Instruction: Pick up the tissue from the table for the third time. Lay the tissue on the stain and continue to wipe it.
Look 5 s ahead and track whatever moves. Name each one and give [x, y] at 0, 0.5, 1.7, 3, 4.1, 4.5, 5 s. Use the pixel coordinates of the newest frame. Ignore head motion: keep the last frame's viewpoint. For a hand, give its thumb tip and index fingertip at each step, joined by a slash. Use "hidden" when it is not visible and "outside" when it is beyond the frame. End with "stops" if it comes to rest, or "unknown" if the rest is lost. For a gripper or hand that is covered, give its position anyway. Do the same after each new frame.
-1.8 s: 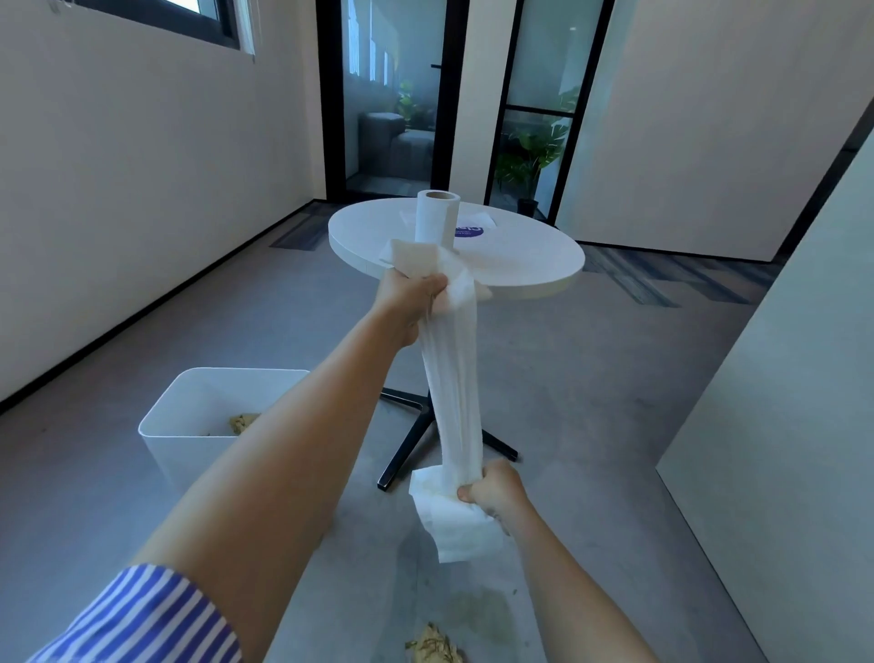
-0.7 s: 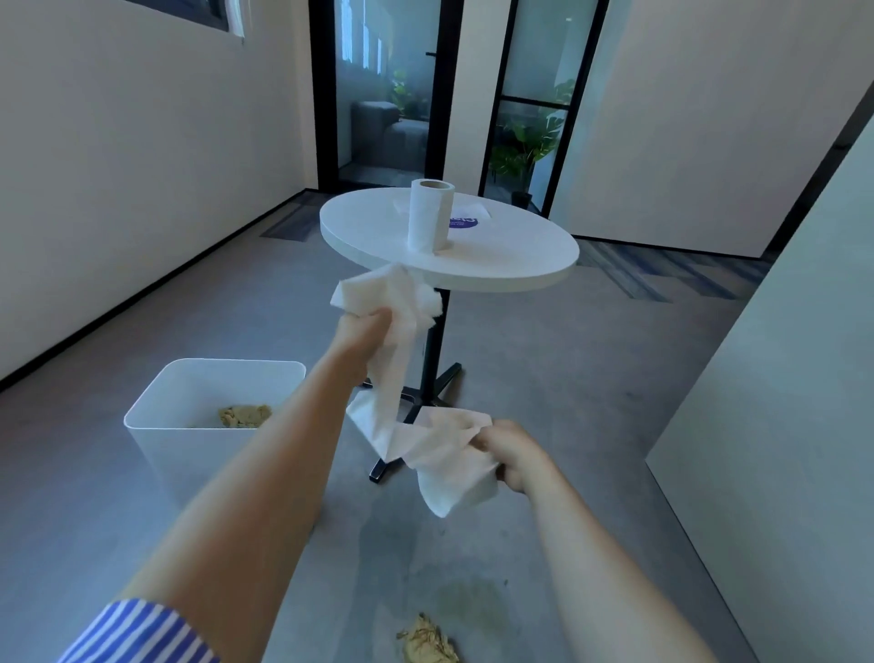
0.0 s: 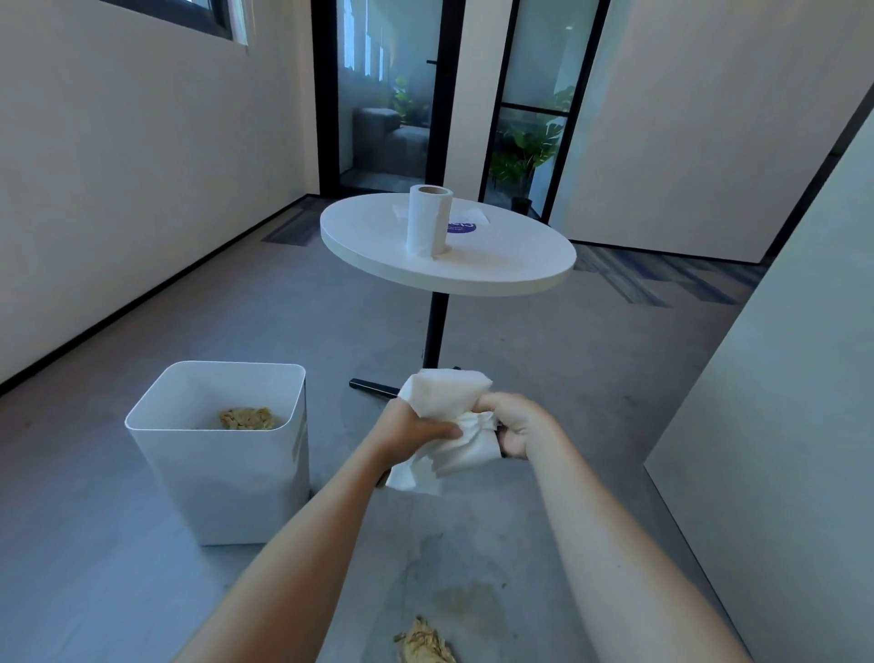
long white tissue strip: [442, 424] [436, 415] [406, 390] [382, 377] [361, 523] [341, 591] [345, 595]
crumpled white tissue piece: hidden hidden hidden [480, 245] [456, 279] hidden hidden
left hand: [460, 433]/[451, 403] [431, 389]/[434, 399] [367, 356]/[379, 376] [394, 334]/[393, 348] [358, 452]/[370, 475] [322, 545]/[325, 548] [314, 541]/[327, 541]
right hand: [467, 416]/[458, 406] [463, 396]/[468, 397] [439, 371]/[438, 373] [480, 250]/[533, 227] [398, 502]/[401, 496] [438, 571]/[435, 563] [394, 659]/[403, 577]

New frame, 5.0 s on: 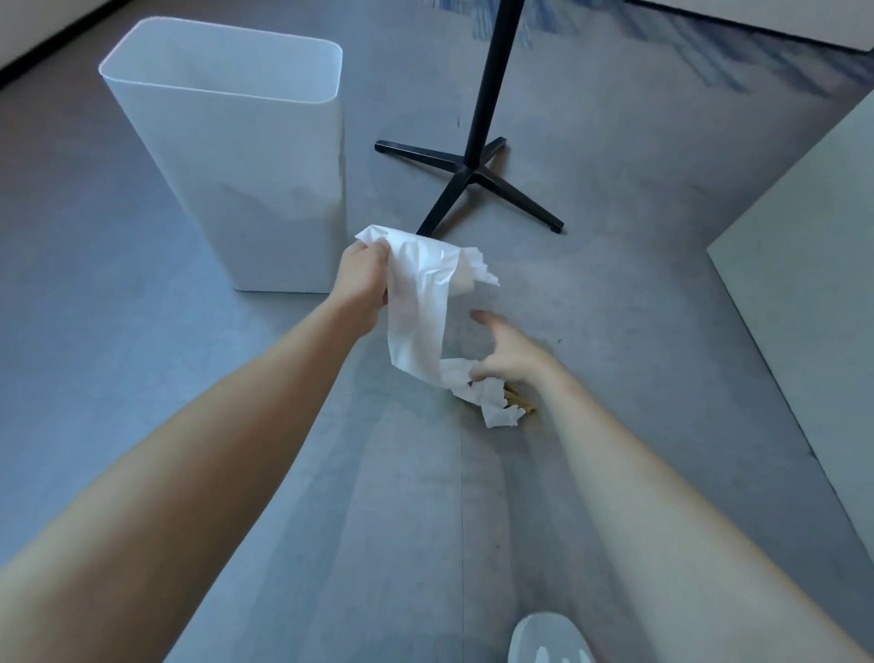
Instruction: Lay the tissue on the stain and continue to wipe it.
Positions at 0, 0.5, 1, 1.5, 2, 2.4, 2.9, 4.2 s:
long white tissue strip: [421, 312] [426, 298] [417, 233] [441, 296] [438, 302] [432, 310] [434, 328] [429, 349]
ragged white tissue piece: hidden hidden [478, 409] [559, 329] [622, 207] [555, 351] [560, 348] [534, 334]
left hand: [381, 255]/[397, 254] [405, 219]/[412, 236] [405, 206]/[394, 205] [449, 267]/[448, 263] [445, 270]/[442, 271] [443, 277]/[440, 277] [441, 298]/[440, 300] [436, 320]/[432, 324]
right hand: [470, 376]/[472, 313] [423, 358]/[423, 353] [460, 424]/[455, 430] [587, 291]/[582, 290] [632, 171]/[625, 167] [538, 358]/[534, 357] [560, 336]/[590, 339] [537, 352]/[567, 340]

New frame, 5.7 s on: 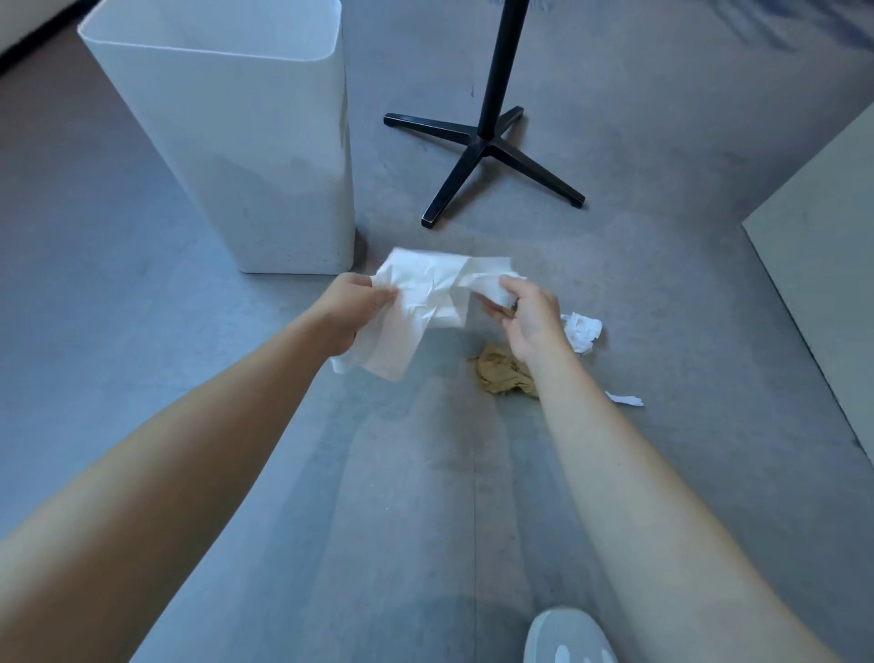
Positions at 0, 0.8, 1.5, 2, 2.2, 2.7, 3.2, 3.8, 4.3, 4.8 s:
long white tissue strip: [421, 294] [433, 406] [418, 326] [441, 383] [460, 365] [467, 353] [394, 343] [384, 294] [378, 310] [374, 303]
short white tissue strip: hidden hidden hidden hidden hidden hidden [576, 420] [489, 316] [467, 414] [477, 391]
left hand: [398, 293]/[397, 305] [362, 310]/[347, 336] [368, 238]/[391, 262] [400, 313]/[382, 318] [423, 330]/[405, 349] [434, 354]/[416, 362] [356, 340]/[342, 355] [415, 316]/[404, 328] [396, 336]/[385, 351] [388, 330]/[379, 348]
right hand: [496, 285]/[494, 283] [551, 446]/[562, 435] [406, 404]/[422, 369] [462, 413]/[449, 403] [480, 354]/[468, 351] [499, 334]/[504, 339] [582, 346]/[571, 356] [544, 279]/[523, 267] [518, 423]/[522, 423] [528, 396]/[537, 388]

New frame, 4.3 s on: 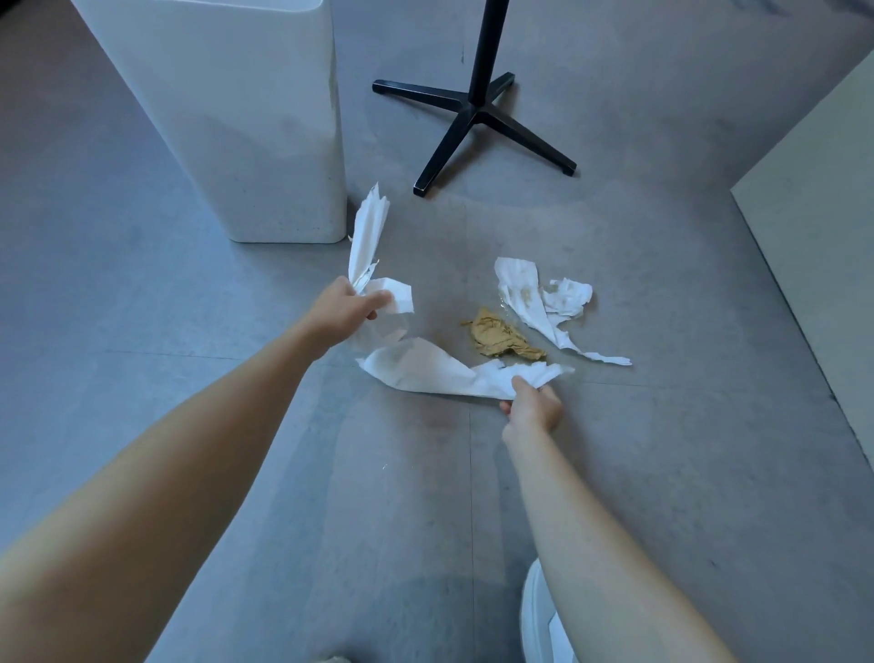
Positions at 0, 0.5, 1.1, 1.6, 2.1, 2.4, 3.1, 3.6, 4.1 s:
long white tissue strip: [373, 271] [369, 265] [372, 268] [366, 269] [376, 276] [380, 284] [404, 294] [462, 320] [524, 364]
short white tissue strip: [462, 375] [471, 352] [502, 386] [490, 389] [477, 391] [477, 390] [479, 393] [479, 400] [479, 400]
left hand: [392, 295]/[381, 312] [383, 291]/[375, 310] [388, 291]/[376, 309] [382, 293]/[373, 308] [387, 299]/[378, 311] [389, 305]/[386, 320] [408, 318]/[398, 328] [455, 302]/[454, 329] [468, 348]/[479, 338]
right hand: [511, 381]/[515, 381] [520, 354]/[529, 346] [467, 372]/[493, 365] [395, 407]/[398, 393] [404, 419]/[421, 376] [399, 412]/[412, 370] [481, 367]/[513, 351] [482, 345]/[493, 338] [623, 413]/[619, 400]

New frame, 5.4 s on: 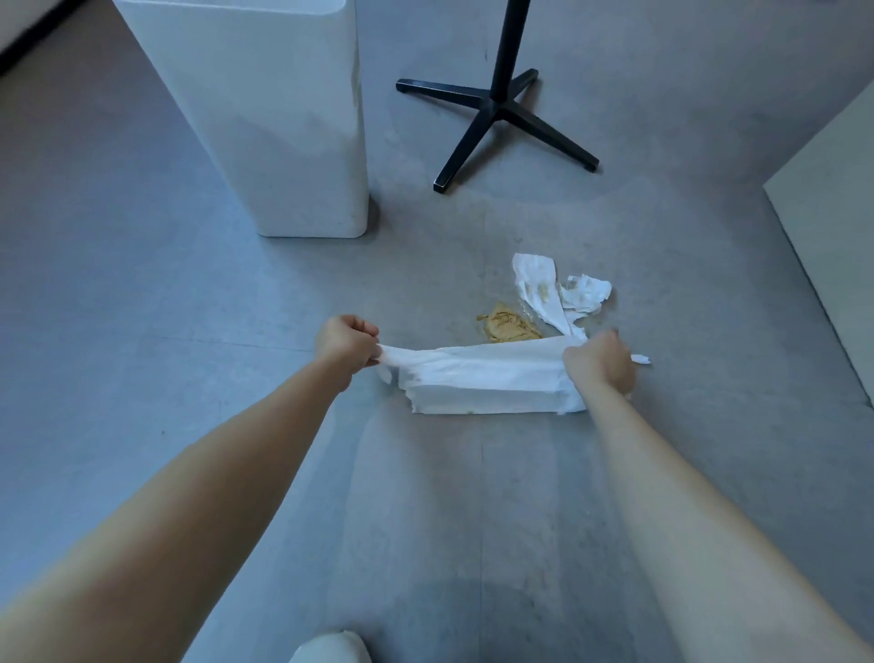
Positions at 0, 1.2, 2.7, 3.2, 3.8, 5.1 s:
long white tissue strip: [478, 366] [383, 347] [373, 351] stops
left hand: [369, 356]/[374, 339] [385, 373]/[382, 343] [453, 422]/[448, 372] [441, 428]/[442, 379] [428, 426]/[438, 384] [402, 406]/[412, 402]
right hand: [586, 356]/[601, 345] [405, 362]/[408, 333] [478, 391]/[493, 360] [506, 409]/[528, 377] [549, 407]/[576, 383] [581, 403]/[567, 399]

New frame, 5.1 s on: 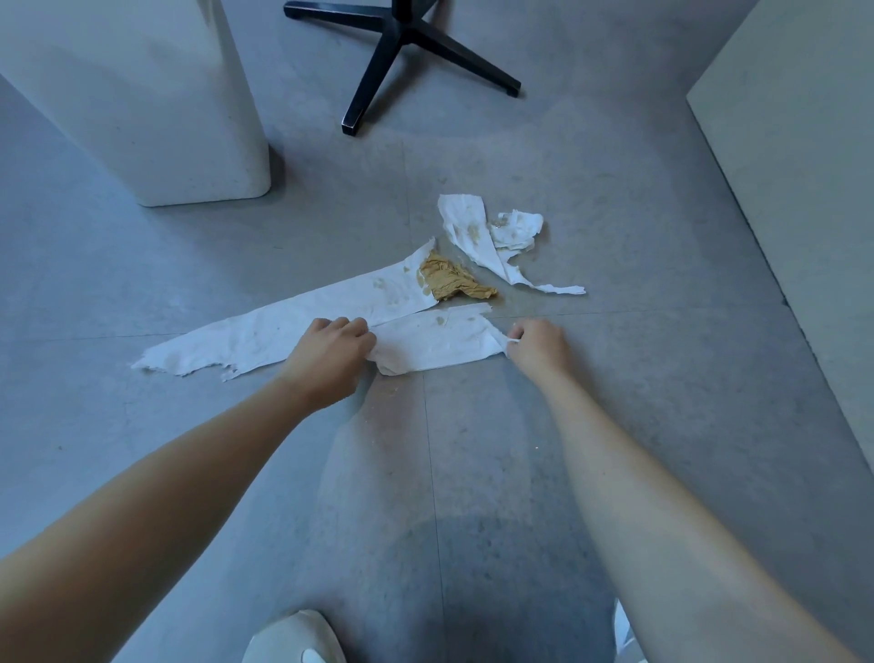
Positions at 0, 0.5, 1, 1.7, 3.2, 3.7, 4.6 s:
short white tissue strip: [437, 339] [514, 379] [570, 428] [571, 432] [555, 394] [541, 361] [508, 368]
left hand: [335, 375]/[345, 369] [414, 407]/[423, 412] [470, 458]/[478, 448] [488, 489]/[516, 423] [506, 360]/[502, 370] [461, 331]/[461, 342] [471, 393]/[472, 353]
right hand: [521, 344]/[508, 342] [602, 370]/[602, 369] [676, 440]/[699, 433] [567, 425]/[581, 394] [612, 420]/[598, 400] [632, 348]/[661, 331] [480, 414]/[501, 364]

